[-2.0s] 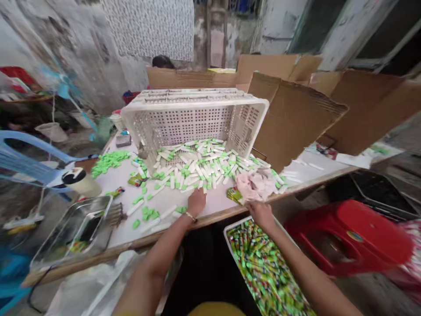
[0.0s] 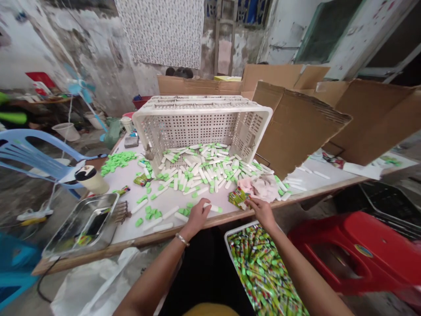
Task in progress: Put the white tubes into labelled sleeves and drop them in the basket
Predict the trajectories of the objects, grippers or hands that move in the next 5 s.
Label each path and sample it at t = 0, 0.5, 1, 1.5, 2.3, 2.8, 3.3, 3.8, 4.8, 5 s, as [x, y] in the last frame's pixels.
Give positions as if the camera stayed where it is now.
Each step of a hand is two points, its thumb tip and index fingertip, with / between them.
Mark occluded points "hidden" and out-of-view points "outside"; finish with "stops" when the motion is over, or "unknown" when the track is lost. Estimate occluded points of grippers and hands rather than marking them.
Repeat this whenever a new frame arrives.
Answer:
white tube with green cap: [213, 208] [223, 206] [221, 214] [221, 219] hidden hidden hidden hidden hidden hidden
printed label sleeve: [244, 205] [238, 214] [235, 222] [224, 221] hidden hidden hidden hidden hidden hidden
white tube with green cap: hidden hidden hidden hidden hidden [206, 203] [207, 208] [214, 208] [218, 213] [218, 213]
printed label sleeve: hidden hidden hidden hidden hidden hidden [236, 212] [233, 224] [232, 230] [231, 228]
left hand: [209, 206]/[211, 204] [213, 202]/[216, 200] [214, 207]/[217, 206] [218, 215]/[220, 213] [203, 191]/[206, 190] [206, 201]/[208, 195] [205, 202]/[203, 198] [209, 202]/[209, 196] [215, 205]/[217, 201] [214, 205]/[215, 200]
right hand: [247, 200]/[247, 207] [236, 215]/[235, 220] [228, 224]/[228, 222] [224, 226]/[224, 220] [249, 197]/[248, 197] [245, 189]/[245, 192] [232, 212]/[233, 216] [232, 221]/[231, 228] [230, 224]/[224, 225] [230, 223]/[225, 227]

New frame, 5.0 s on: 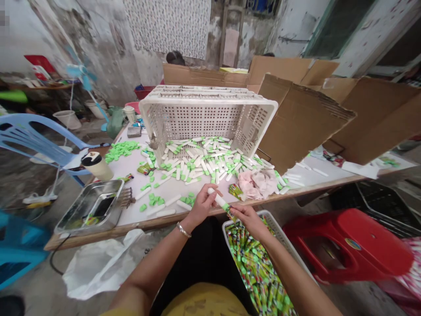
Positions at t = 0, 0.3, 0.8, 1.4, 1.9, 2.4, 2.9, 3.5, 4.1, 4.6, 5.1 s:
white tube with green cap: [219, 199] [215, 199] [217, 196] [224, 206] [230, 215] hidden hidden hidden hidden hidden hidden
white tube with green cap: hidden hidden hidden hidden hidden hidden hidden [207, 180] [219, 195] [217, 202] [215, 203]
printed label sleeve: hidden hidden hidden hidden hidden hidden hidden [242, 185] [229, 204] [226, 213] [225, 209]
left hand: [216, 192]/[217, 188] [211, 191]/[211, 187] [213, 190]/[214, 186] [223, 203]/[222, 202] [233, 214]/[233, 209] [181, 195]/[180, 194] [204, 170]/[208, 169] [206, 183]/[206, 183] [225, 199]/[225, 198] [225, 206]/[222, 209] [225, 207]/[220, 212]
right hand: [230, 209]/[225, 213] [231, 208]/[233, 211] [232, 210]/[231, 208] [228, 211]/[226, 207] [232, 218]/[230, 214] [258, 218]/[257, 217] [236, 189]/[240, 188] [247, 185]/[242, 183] [227, 205]/[227, 208] [225, 209]/[223, 215] [230, 203]/[229, 203]

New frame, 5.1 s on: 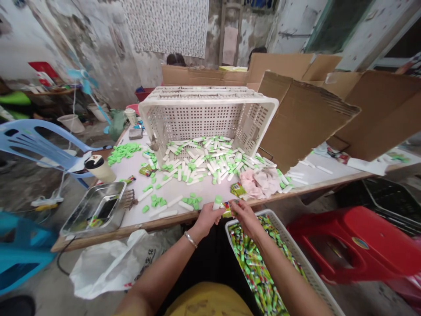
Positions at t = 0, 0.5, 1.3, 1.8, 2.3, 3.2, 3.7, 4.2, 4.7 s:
white tube with green cap: [217, 204] [219, 207] [215, 205] [217, 209] [223, 215] [224, 202] [230, 207] [233, 205] [235, 205]
printed label sleeve: [227, 210] [233, 210] [237, 213] [236, 215] [234, 220] [241, 217] [245, 200] [239, 204] [232, 206]
left hand: [227, 208]/[222, 212] [229, 212]/[223, 216] [216, 205]/[214, 204] [219, 206]/[218, 206] [222, 209]/[220, 211] [221, 202]/[220, 202] [223, 207]/[224, 208] [225, 206]/[224, 207] [218, 199]/[225, 198]
right hand: [232, 204]/[231, 203] [228, 212]/[232, 205] [236, 213]/[233, 210] [236, 217]/[227, 210] [234, 220]/[221, 210] [244, 218]/[235, 207] [237, 201]/[232, 200] [229, 207]/[229, 214] [226, 207]/[230, 212]

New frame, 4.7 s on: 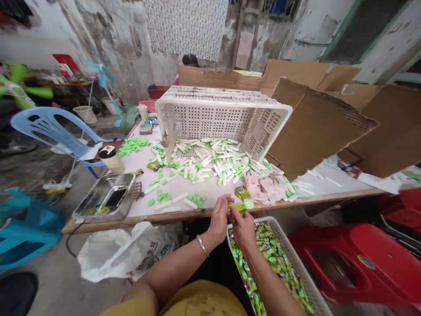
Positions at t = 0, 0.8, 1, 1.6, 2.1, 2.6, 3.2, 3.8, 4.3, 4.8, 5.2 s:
white tube with green cap: hidden hidden hidden [217, 204] [218, 209] [218, 208] [222, 211] [221, 196] [226, 202] [232, 211] [242, 219]
printed label sleeve: hidden hidden [254, 224] [227, 211] [229, 211] [232, 214] [231, 218] [236, 218] [236, 220] [239, 217] [246, 224]
left hand: [225, 199]/[232, 198] [200, 176]/[200, 174] [200, 177]/[201, 173] [225, 208]/[223, 210] [228, 210]/[227, 211] [229, 209]/[228, 208] [230, 219]/[227, 222] [222, 190]/[217, 182] [226, 197]/[225, 191] [231, 206]/[232, 207] [244, 221]/[245, 217]
right hand: [232, 207]/[235, 213] [267, 246]/[273, 257] [251, 225]/[252, 225] [223, 216]/[226, 210] [229, 215]/[235, 214] [232, 220]/[234, 220] [230, 222]/[236, 223] [235, 219]/[235, 218] [232, 218]/[230, 215] [231, 219]/[229, 214] [242, 226]/[237, 223]

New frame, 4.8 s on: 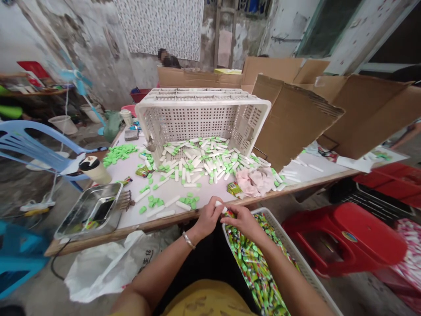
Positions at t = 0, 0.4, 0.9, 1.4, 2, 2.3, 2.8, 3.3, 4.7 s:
white tube with green cap: [222, 208] [234, 215] hidden hidden hidden hidden hidden hidden hidden
printed label sleeve: [230, 213] [237, 219] hidden hidden hidden hidden hidden hidden hidden
white tube with green cap: hidden hidden hidden hidden [214, 190] [219, 186] [210, 186] [214, 200] [218, 202]
printed label sleeve: hidden hidden hidden hidden [243, 185] [233, 188] [233, 200] [229, 205] [238, 212]
left hand: [221, 204]/[222, 205] [235, 217]/[236, 213] [207, 173]/[211, 172] [203, 180]/[204, 179] [216, 193]/[215, 194] [225, 189]/[225, 189] [219, 190]/[216, 193] [223, 203]/[220, 208] [218, 202]/[216, 199]
right hand: [222, 217]/[221, 212] [234, 222]/[229, 219] [257, 212]/[254, 210] [234, 187]/[238, 185] [242, 185]/[242, 183] [233, 185]/[235, 189] [233, 196]/[236, 198] [223, 208]/[232, 206] [239, 214]/[236, 213]

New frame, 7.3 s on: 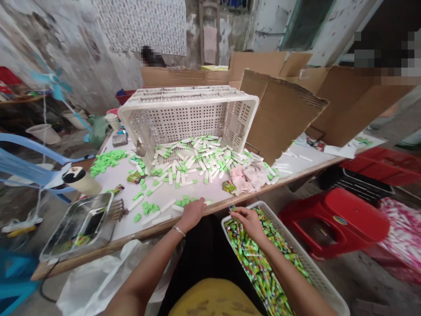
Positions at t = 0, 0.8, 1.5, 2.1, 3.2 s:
white tube with green cap: [207, 203] [220, 204] [226, 211] hidden hidden
left hand: [205, 204]/[205, 204] [214, 201]/[217, 201] [228, 209]/[227, 209] [222, 205]/[221, 206] [198, 197]/[199, 194]
right hand: [231, 212]/[231, 214] [233, 215]/[233, 214] [226, 217]/[224, 209] [250, 237]/[248, 233] [230, 181]/[233, 181]

